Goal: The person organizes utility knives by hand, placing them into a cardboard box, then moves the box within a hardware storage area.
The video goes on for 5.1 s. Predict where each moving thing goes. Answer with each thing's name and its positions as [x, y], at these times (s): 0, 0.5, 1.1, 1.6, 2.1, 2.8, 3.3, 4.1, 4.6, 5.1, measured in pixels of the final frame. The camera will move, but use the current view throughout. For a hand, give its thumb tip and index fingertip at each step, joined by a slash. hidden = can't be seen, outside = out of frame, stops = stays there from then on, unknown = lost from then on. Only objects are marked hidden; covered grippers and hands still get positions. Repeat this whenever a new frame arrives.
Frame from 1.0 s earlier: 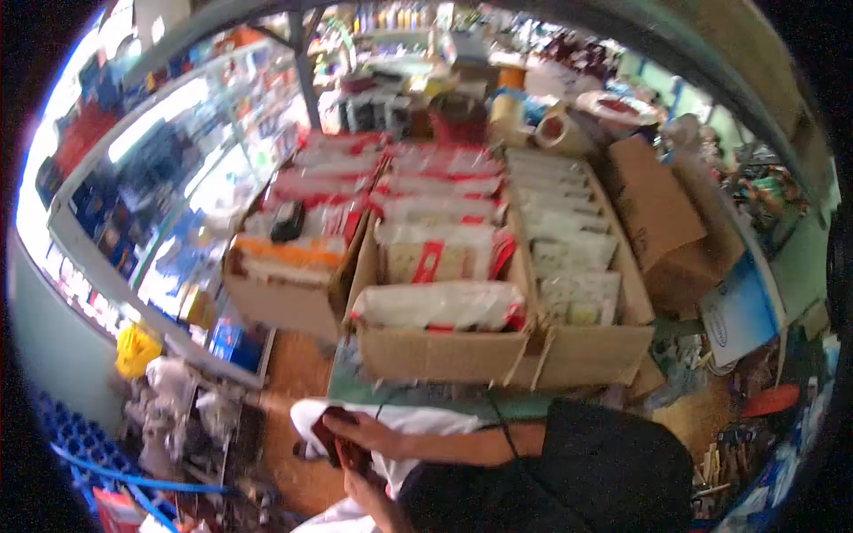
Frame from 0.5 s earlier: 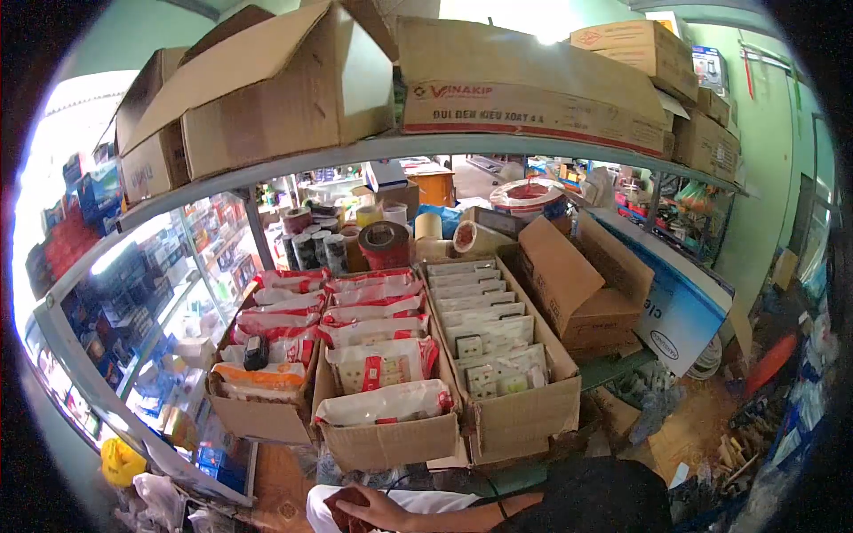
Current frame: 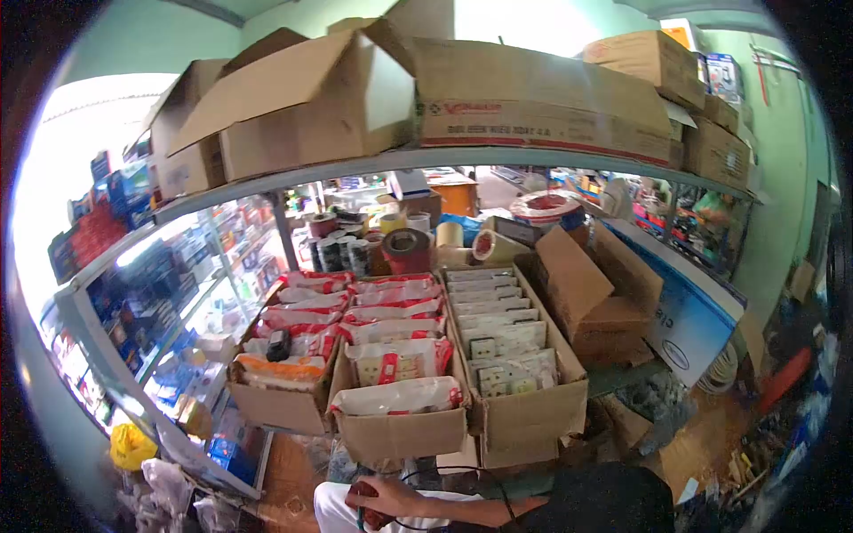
bunch of red utility knives and a small blue tool: [371, 504] [384, 510] outside outside outside outside outside outside outside outside
left hand: [355, 530]/[365, 532] [372, 529]/[369, 529] outside outside outside outside outside outside outside outside
right hand: [348, 497]/[357, 493] [357, 496]/[368, 495] [257, 426]/[264, 382] [332, 150]/[300, 47] [334, 163]/[279, 44] [338, 155]/[265, 69] [363, 192]/[288, 57] [595, 345]/[592, 294] [609, 313]/[614, 270] outside/[390, 530]

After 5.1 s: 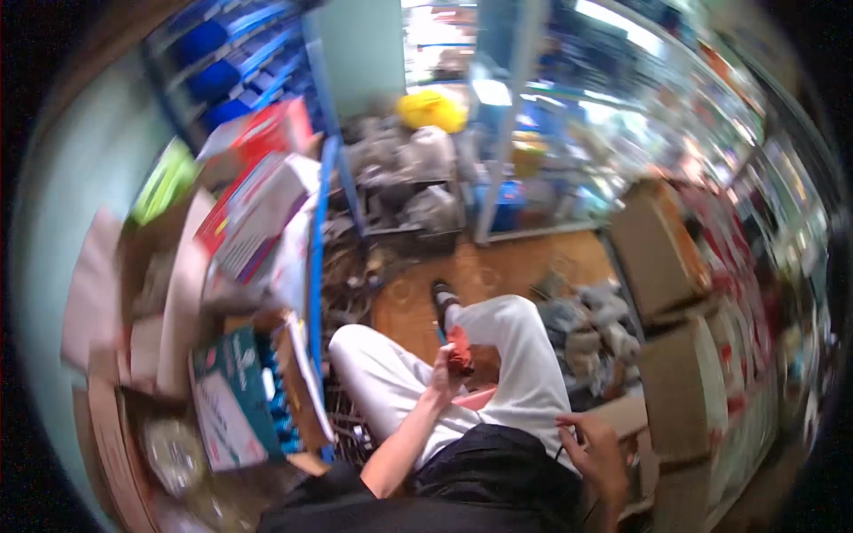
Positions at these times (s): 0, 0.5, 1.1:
bunch of red utility knives and a small blue tool: [457, 352] [426, 349] [448, 345]
left hand: [451, 344]/[461, 345] [425, 352]/[427, 347] [450, 346]/[449, 339]
right hand: [562, 433]/[564, 418] [433, 361]/[428, 343] [454, 338]/[440, 343]

